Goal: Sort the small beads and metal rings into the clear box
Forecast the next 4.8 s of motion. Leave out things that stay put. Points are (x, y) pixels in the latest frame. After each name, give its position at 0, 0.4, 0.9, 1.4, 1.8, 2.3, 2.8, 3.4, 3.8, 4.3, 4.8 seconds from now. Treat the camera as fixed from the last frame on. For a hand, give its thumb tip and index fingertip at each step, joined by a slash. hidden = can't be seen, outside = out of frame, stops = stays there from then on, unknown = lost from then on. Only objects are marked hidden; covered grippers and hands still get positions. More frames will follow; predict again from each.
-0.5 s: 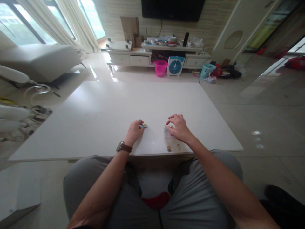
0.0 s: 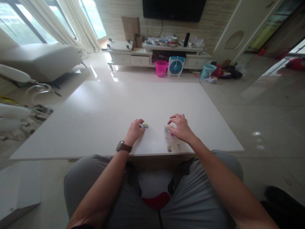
small red-orange bead: hidden hidden hidden hidden hidden (162, 134) (159, 136) (143, 132) (142, 134) stops
left hand: (144, 129)/(145, 124) (142, 130)/(144, 125) (144, 130)/(146, 126) (141, 125)/(144, 123) (145, 124)/(146, 125) (160, 138)/(160, 136) (157, 138)/(159, 138) (143, 132)/(144, 133) (142, 134)/(143, 134) stops
right hand: (169, 125)/(168, 125) (173, 131)/(173, 132) (172, 131)/(173, 133) (172, 132)/(172, 134) (171, 130)/(172, 132) (163, 134)/(163, 134) (160, 136)/(161, 136) (165, 133)/(166, 133) (171, 130)/(169, 131) (174, 133)/(172, 134) (173, 133)/(172, 134)

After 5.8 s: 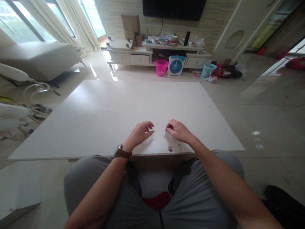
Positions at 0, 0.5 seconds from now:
small pink bead: (166, 130) (160, 128)
right hand: (168, 129)/(167, 131) (160, 127)/(160, 128)

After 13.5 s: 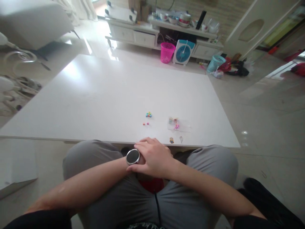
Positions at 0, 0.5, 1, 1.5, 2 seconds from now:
left hand: (152, 155)/(145, 154) (151, 164)/(148, 157) unknown
right hand: (127, 168)/(133, 148) (128, 170)/(133, 150) (161, 131)/(161, 126) (177, 126)/(177, 127) (176, 127)/(175, 129)

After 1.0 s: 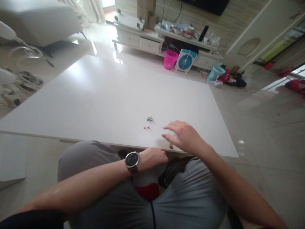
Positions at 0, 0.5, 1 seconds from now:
right hand: (163, 136)/(162, 131) (177, 131)/(177, 133) (176, 133)/(175, 134)

